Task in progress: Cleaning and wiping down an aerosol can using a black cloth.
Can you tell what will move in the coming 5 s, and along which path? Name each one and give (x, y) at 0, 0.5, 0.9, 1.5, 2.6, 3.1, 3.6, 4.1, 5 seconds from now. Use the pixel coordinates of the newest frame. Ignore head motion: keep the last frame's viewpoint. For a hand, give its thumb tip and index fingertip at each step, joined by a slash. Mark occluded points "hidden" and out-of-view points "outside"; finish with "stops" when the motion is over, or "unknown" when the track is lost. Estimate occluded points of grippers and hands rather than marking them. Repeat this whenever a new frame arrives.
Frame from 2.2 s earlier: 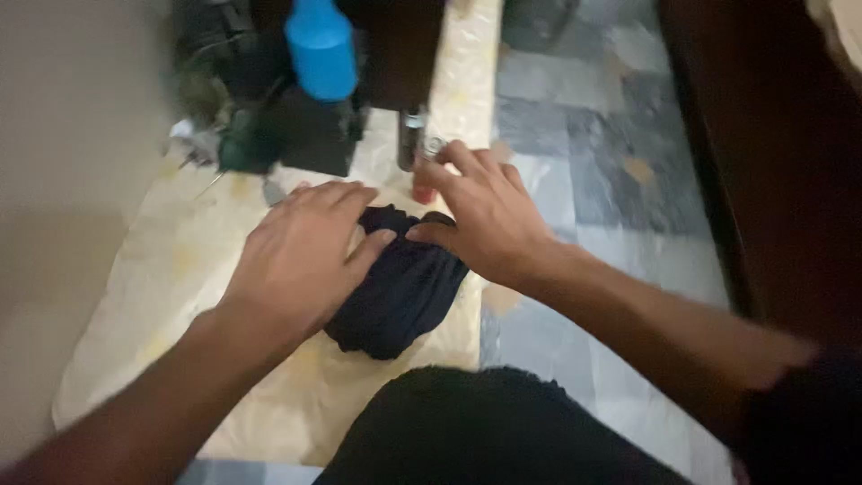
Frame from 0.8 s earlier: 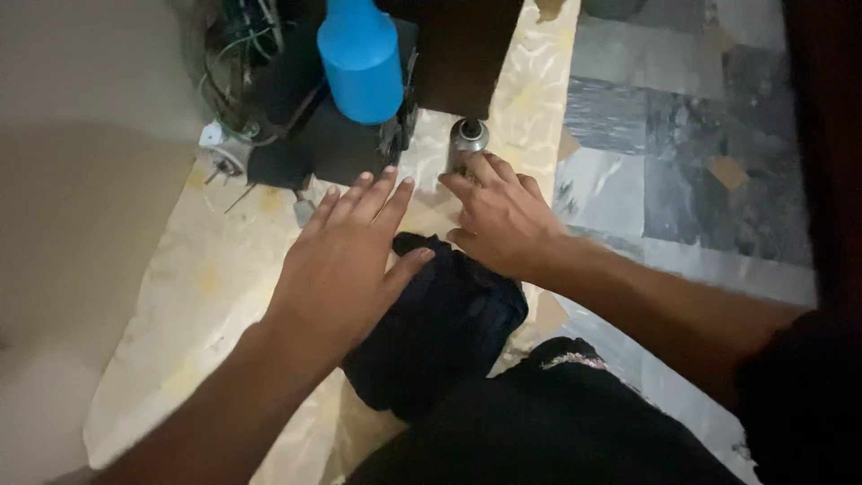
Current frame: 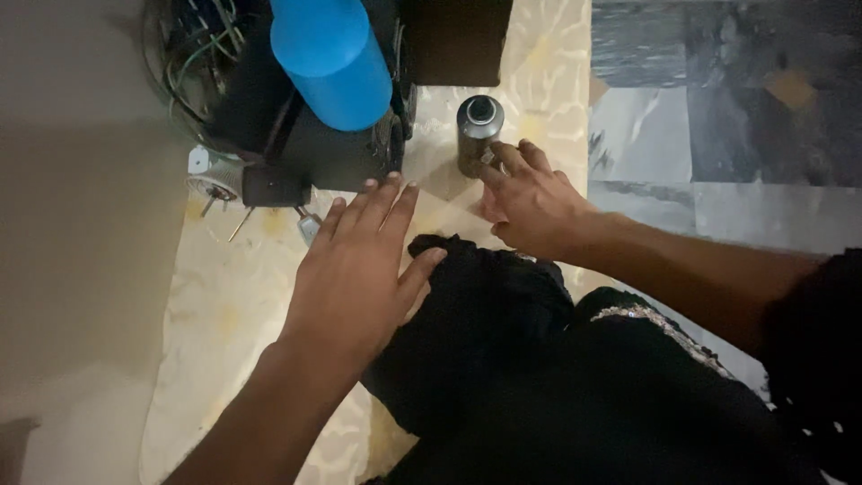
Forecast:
pink aerosol can: (490, 209) (488, 216) (454, 239) (355, 365) (271, 449) (219, 462) (127, 439) (117, 375) (69, 320)
left hand: (437, 253)/(407, 186) (445, 259)/(412, 194) (442, 332)/(409, 241) outside outside outside outside outside outside
right hand: (500, 233)/(482, 171) (526, 227)/(482, 209) (486, 282)/(444, 244) outside outside outside outside outside outside

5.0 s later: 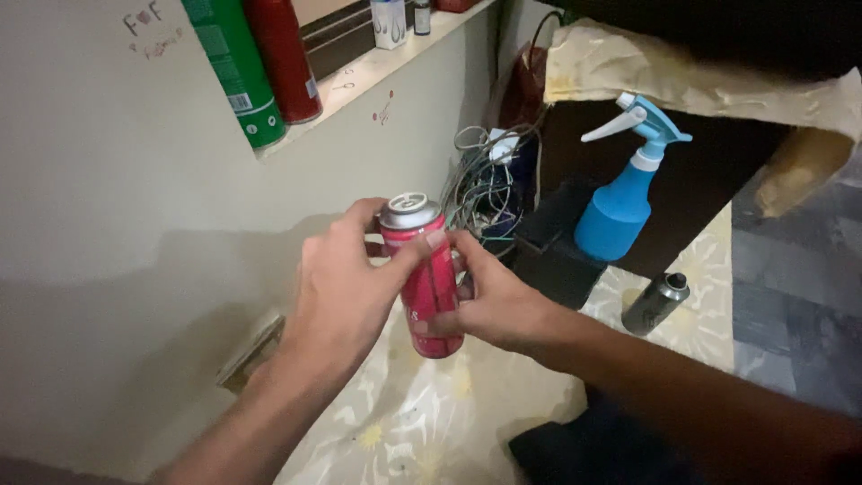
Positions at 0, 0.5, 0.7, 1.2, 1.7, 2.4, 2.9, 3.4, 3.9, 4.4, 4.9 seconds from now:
pink aerosol can: (424, 279) (436, 158) (432, 113) (399, 32) (379, 3) outside outside (347, 1) (341, 10) (352, 18) (345, 19)
left hand: (439, 235)/(390, 213) (396, 192)/(361, 156) (401, 215)/(362, 150) (391, 196)/(355, 127) (387, 193)/(353, 129) (391, 192)/(361, 133) (392, 193)/(363, 131) (392, 194)/(365, 138) (397, 203)/(365, 147) (402, 209)/(377, 150) (408, 207)/(382, 150)
right hand: (416, 329)/(426, 252) (427, 219)/(437, 178) (416, 177)/(441, 142) (390, 112)/(415, 70) (370, 90)/(403, 40) (359, 66)/(388, 23) (347, 69)/(375, 19) (354, 84)/(384, 33) (343, 98)/(377, 33) (354, 101)/(382, 43) (350, 99)/(381, 40)

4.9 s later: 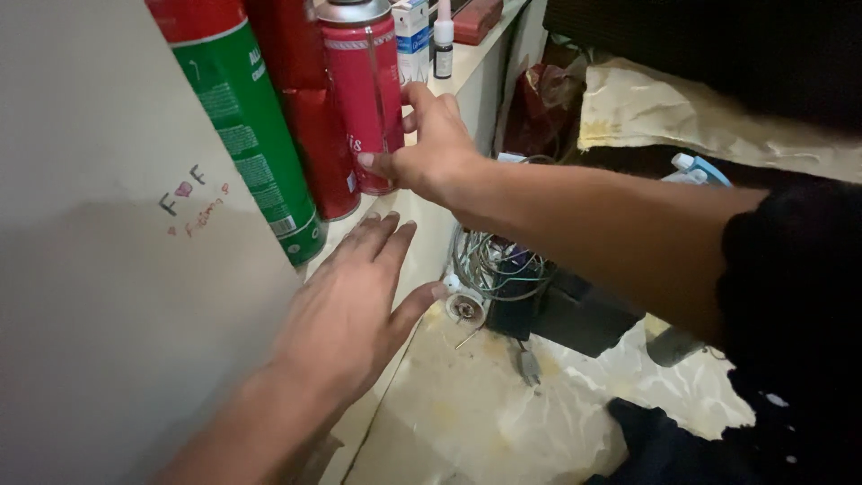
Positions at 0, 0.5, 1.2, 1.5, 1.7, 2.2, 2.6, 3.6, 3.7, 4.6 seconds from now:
left hand: (439, 284)/(403, 219) (432, 287)/(402, 216) (442, 293)/(410, 221) (443, 293)/(406, 225) (442, 298)/(409, 233) (495, 397)/(456, 310) outside/(547, 439) outside outside outside
right hand: (365, 165)/(394, 99) (366, 169)/(404, 100) (384, 177)/(381, 138) (410, 195)/(388, 158) (439, 230)/(431, 191) (501, 342)/(503, 289) (605, 473)/(603, 407) outside outside outside

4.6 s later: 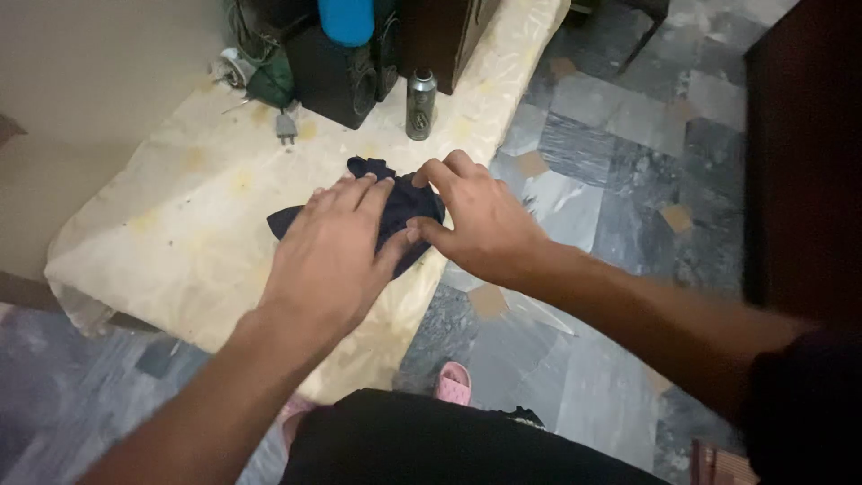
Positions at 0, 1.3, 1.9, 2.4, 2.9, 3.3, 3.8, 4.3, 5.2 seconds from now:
dark grey aerosol can: (420, 105) (420, 105) (420, 105) (420, 105) (420, 105) (453, 117) (412, 148) (402, 154) (407, 153)
black cloth: (393, 213) (393, 213) (393, 213) (393, 213) (393, 213) (393, 213) (393, 213) (393, 213) (427, 232)
left hand: (413, 233)/(380, 179) (466, 129)/(443, 85) (490, 63)/(466, 34) (499, 53)/(471, 30) (493, 62)/(462, 40) (492, 73)/(460, 51) (478, 106)/(440, 65) (479, 93)/(446, 69) (479, 89)/(435, 69)
right hand: (416, 230)/(421, 186) (466, 124)/(473, 87) (487, 60)/(489, 29) (494, 56)/(483, 18) (511, 62)/(478, 21) (505, 71)/(483, 34) (479, 71)/(457, 41) (491, 98)/(479, 40) (486, 159)/(472, 113)

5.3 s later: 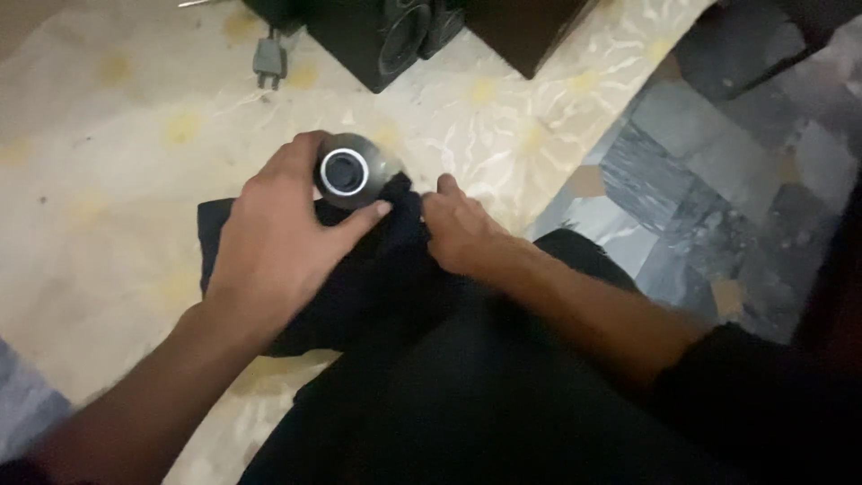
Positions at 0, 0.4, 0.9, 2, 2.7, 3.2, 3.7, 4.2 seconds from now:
dark grey aerosol can: (349, 174) (323, 209) (288, 238) (283, 240) (290, 236) (287, 226) stops
black cloth: (353, 276) (362, 254) (290, 222) (257, 222) (286, 267) (278, 273) (274, 282) (277, 272)
left hand: (381, 208)/(329, 148) (327, 257)/(274, 180) (264, 332)/(214, 238) (225, 329)/(193, 259) (232, 320)/(201, 249) (224, 304)/(195, 236) (226, 298)/(194, 217) (231, 286)/(203, 210)
right hand: (437, 240)/(431, 216) (444, 229)/(428, 213) (186, 195)/(267, 154) (181, 269)/(181, 225) (217, 225)/(242, 200) (195, 237)/(208, 194) (196, 261)/(185, 207) (198, 258)/(164, 227)

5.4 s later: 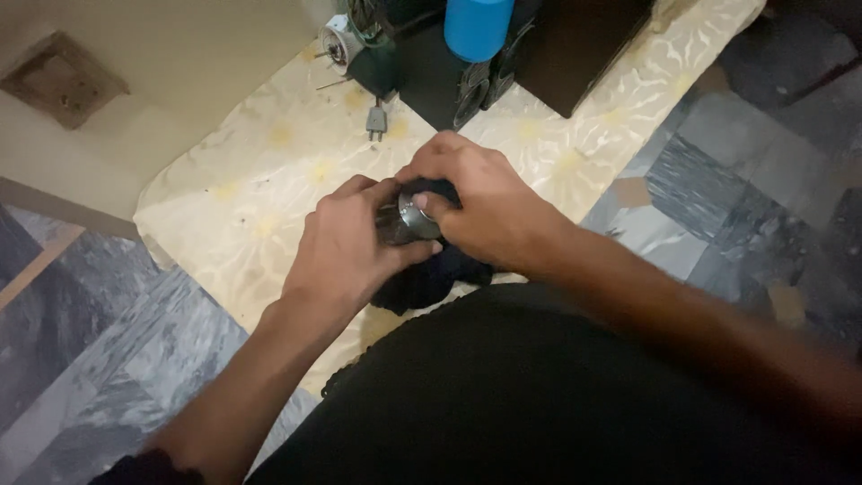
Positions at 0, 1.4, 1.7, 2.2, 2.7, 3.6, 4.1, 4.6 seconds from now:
dark grey aerosol can: (408, 220) (402, 212) (417, 219) (422, 225) (405, 226) (416, 224) (410, 213) (399, 189)
left hand: (431, 254)/(405, 197) (435, 234)/(404, 188) (432, 261)/(413, 195) (433, 264)/(421, 195) (419, 269)/(410, 192) (423, 258)/(409, 193) (423, 243)/(415, 191) (417, 213)/(391, 158)
right hand: (421, 199)/(406, 180) (446, 186)/(432, 161) (440, 189)/(411, 173) (449, 197)/(421, 175) (449, 212)/(427, 186) (446, 197)/(418, 174) (446, 186)/(427, 164) (445, 199)/(435, 172)

